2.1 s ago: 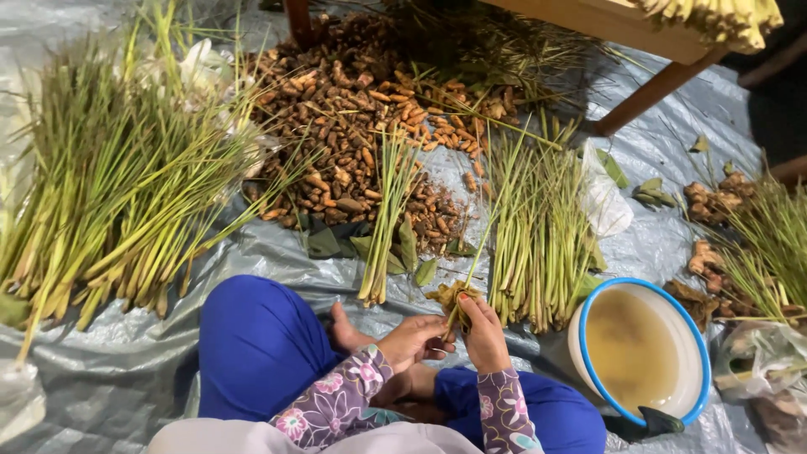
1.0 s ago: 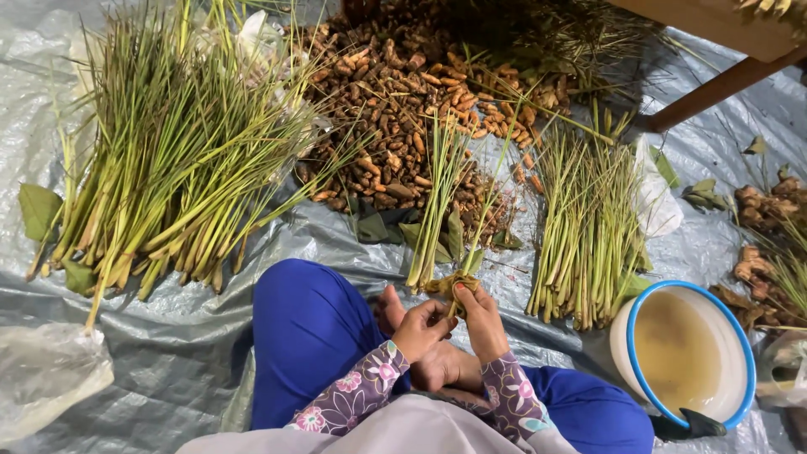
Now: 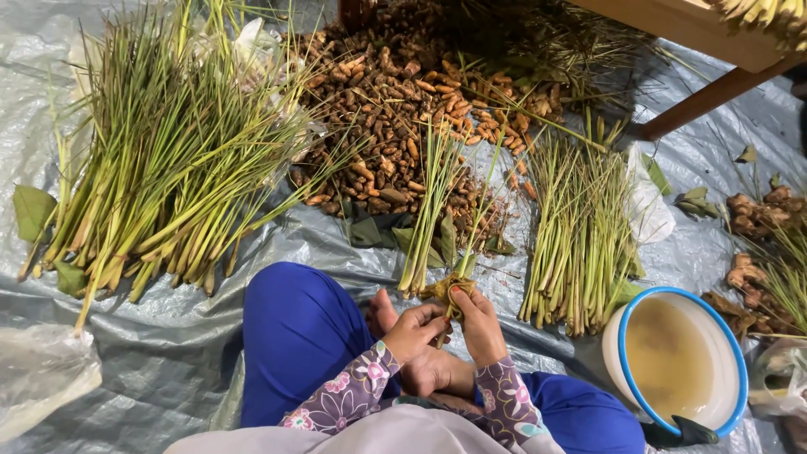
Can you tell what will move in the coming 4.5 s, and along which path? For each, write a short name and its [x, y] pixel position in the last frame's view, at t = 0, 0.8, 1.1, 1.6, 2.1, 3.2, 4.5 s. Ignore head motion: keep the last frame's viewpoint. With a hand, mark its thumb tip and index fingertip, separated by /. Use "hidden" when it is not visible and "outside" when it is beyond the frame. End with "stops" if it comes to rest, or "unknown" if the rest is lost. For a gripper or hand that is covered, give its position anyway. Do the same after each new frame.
lemongrass stalk: [467, 257] [462, 277] [463, 281] [463, 291] [455, 299] [460, 301] [467, 297]
yellow-brown wiping rag: [451, 293] [452, 294] [455, 288] [460, 285] [455, 289] [468, 281] [477, 278]
left hand: [448, 319]/[453, 316] [449, 316]/[452, 322] [448, 326]/[449, 333] [445, 336]/[444, 343] [447, 320]/[451, 325] [439, 329]/[444, 338] [437, 328]/[447, 327]
right hand: [451, 289]/[446, 287] [454, 290]/[450, 296] [462, 286]/[454, 286] [467, 282]/[456, 280] [459, 288]/[454, 284] [476, 279]/[469, 275] [485, 276]/[480, 274]

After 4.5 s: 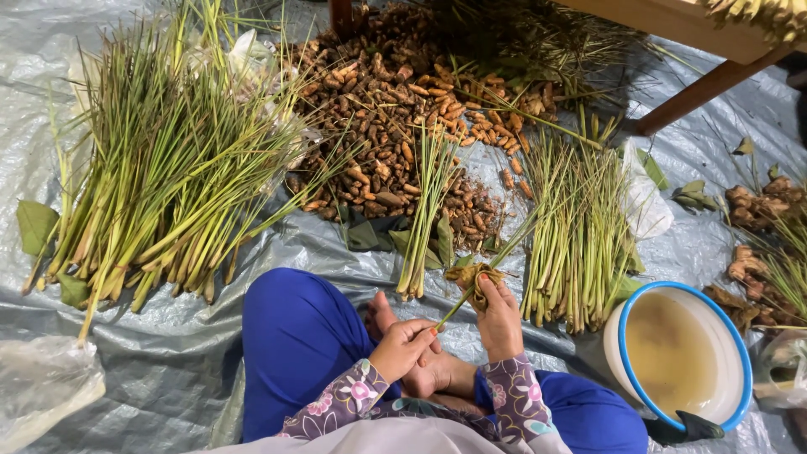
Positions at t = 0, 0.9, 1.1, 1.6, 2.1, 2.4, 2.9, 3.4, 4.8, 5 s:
lemongrass stalk: [464, 299] [470, 299] [470, 299] [471, 301] [464, 302] [464, 300] [467, 301] [473, 300] [481, 293] [481, 293]
yellow-brown wiping rag: [474, 280] [483, 277] [486, 275] [490, 272] [474, 282] [474, 282] [481, 280] [492, 274] [509, 260] [512, 259]
left hand: [436, 331]/[445, 330] [430, 341]/[436, 339] [427, 342]/[435, 345] [428, 348]/[431, 355] [429, 340]/[435, 341] [428, 343]/[435, 343] [423, 347]/[432, 347] [420, 351]/[427, 355] [415, 353]/[421, 355] [413, 354]/[419, 356]
right hand: [482, 277]/[477, 276] [492, 275]/[486, 274] [497, 274]/[488, 271] [502, 272]/[495, 268] [475, 283]/[467, 275] [476, 281]/[466, 275] [485, 279]/[480, 276] [497, 275]/[492, 272] [517, 261]/[512, 256] [518, 260]/[515, 255]

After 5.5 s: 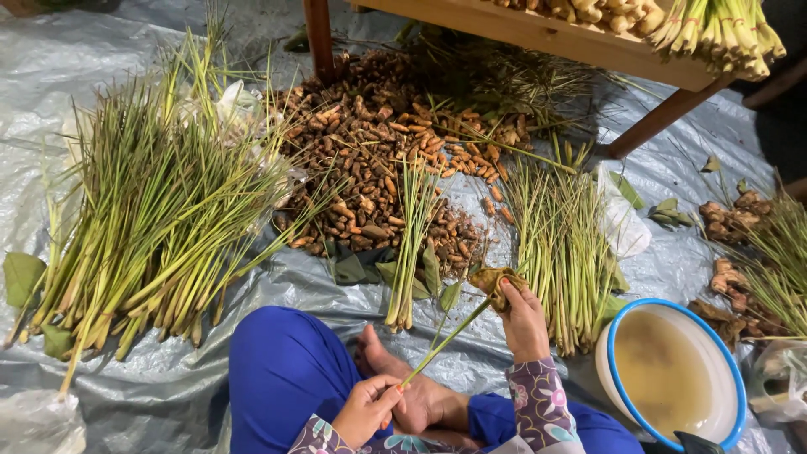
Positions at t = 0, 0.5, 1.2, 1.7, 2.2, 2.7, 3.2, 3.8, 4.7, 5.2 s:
lemongrass stalk: [467, 322] [468, 320] [466, 328] [466, 329] [440, 327] [442, 308] [458, 306] [461, 306] [458, 323] [452, 328]
yellow-brown wiping rag: [498, 282] [504, 280] [515, 276] [525, 273] [568, 270] [464, 317] [461, 318] [465, 318] [482, 317] [488, 314]
left hand: [401, 388]/[408, 391] [398, 386]/[404, 390] [398, 389]/[404, 394] [398, 390]/[401, 396] [400, 381]/[399, 384] [426, 340]/[423, 339] [441, 349]/[441, 346] [438, 349]/[437, 349] [431, 359]/[428, 360] [423, 366]/[418, 366]
right hand: [505, 283]/[501, 277] [510, 280]/[505, 273] [526, 277]/[522, 273] [534, 273]/[530, 270] [579, 273]/[577, 260] [482, 316]/[460, 309] [459, 317]/[456, 317] [466, 314]/[462, 312] [482, 309]/[481, 307] [489, 306]/[488, 304]

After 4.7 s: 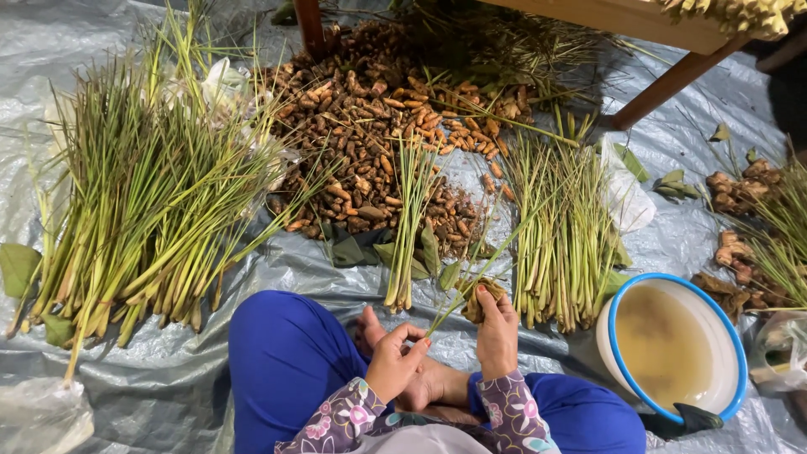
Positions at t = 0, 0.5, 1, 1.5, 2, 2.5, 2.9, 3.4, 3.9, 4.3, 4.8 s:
lemongrass stalk: [456, 304] [450, 309] [444, 312] [442, 318] [439, 321] [438, 320] [431, 320] [425, 282] [464, 296] [475, 305] [471, 247]
yellow-brown wiping rag: [480, 296] [487, 294] [495, 291] [507, 284] [521, 274] [530, 269] [553, 263] [485, 295] [461, 295] [489, 282] [453, 305]
left hand: [429, 340]/[426, 341] [421, 347]/[417, 347] [415, 350]/[411, 353] [411, 356]/[408, 356] [409, 357]/[405, 358] [409, 359]/[406, 359] [406, 358]/[402, 359] [411, 317]/[418, 304] [444, 327]/[440, 319] [442, 354]/[445, 365] [444, 324]/[449, 327]
right hand: [480, 289]/[479, 287] [488, 286]/[486, 284] [495, 283]/[494, 281] [510, 276]/[510, 274] [526, 269]/[527, 265] [534, 263]/[537, 258] [562, 256]/[565, 250] [499, 294]/[487, 297] [463, 295]/[451, 296] [491, 275]/[484, 273] [463, 306]/[446, 307]

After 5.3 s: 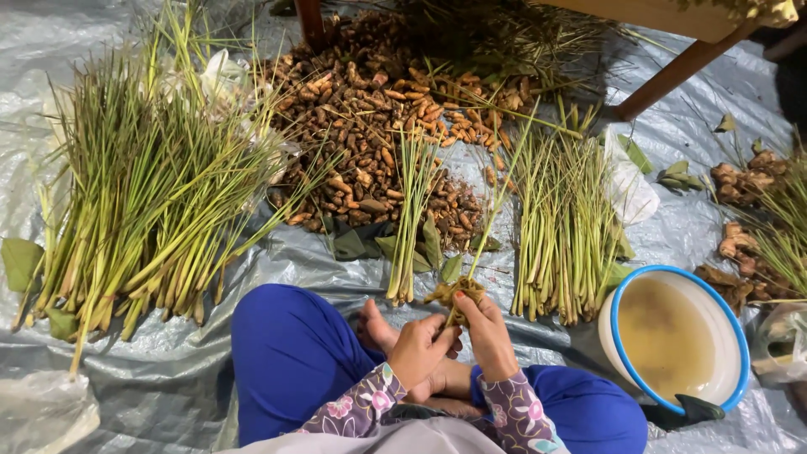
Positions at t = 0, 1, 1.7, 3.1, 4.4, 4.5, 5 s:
lemongrass stalk: [483, 240] [496, 227] [478, 228] [482, 255] [469, 288] [470, 290] [469, 305]
yellow-brown wiping rag: [456, 298] [483, 279] [457, 300] [465, 295] [466, 292] [469, 291] [478, 288]
left hand: [456, 328]/[451, 342] [463, 333]/[464, 328] [459, 327]/[451, 326] [459, 332]/[463, 334] [453, 333]/[455, 341] [454, 336]/[459, 343] [443, 348]/[448, 354]
right hand: [456, 295]/[458, 311] [498, 279]/[485, 282] [457, 305]/[449, 303] [464, 294]/[457, 294] [468, 291]/[457, 289] [472, 289]/[461, 286] [478, 288]/[470, 286]

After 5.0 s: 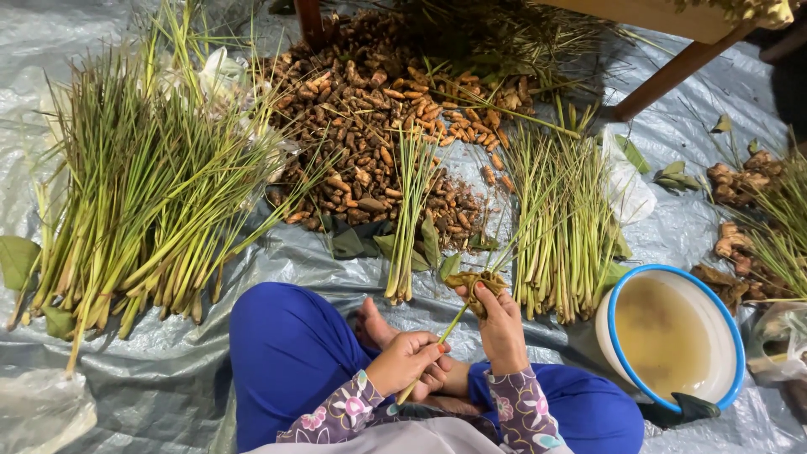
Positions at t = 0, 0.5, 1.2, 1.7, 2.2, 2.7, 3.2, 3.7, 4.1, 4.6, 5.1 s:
lemongrass stalk: [468, 303] [465, 305] [469, 307] [469, 308] [469, 305] [469, 304] [472, 305] [469, 307] [465, 313] [458, 321] [453, 323]
yellow-brown wiping rag: [477, 286] [476, 285] [488, 281] [492, 281] [487, 282] [491, 280] [503, 276] [511, 271] [522, 267] [530, 265] [536, 262]
left hand: [442, 346]/[447, 353] [438, 350]/[441, 358] [428, 363]/[434, 368] [420, 364]/[426, 371] [422, 358]/[430, 353] [415, 357]/[429, 355] [409, 363]/[418, 365] [404, 365]/[415, 369] [400, 369]/[409, 376] [394, 373]/[403, 380] [388, 380]/[396, 382]
right hand: [476, 285]/[468, 284] [478, 283]/[469, 282] [493, 279]/[483, 277] [494, 277]/[488, 277] [490, 280]/[481, 281] [494, 278]/[486, 279] [507, 274]/[500, 276] [516, 267]/[510, 268] [528, 264]/[522, 259] [535, 262]/[530, 258] [543, 259]/[538, 255]

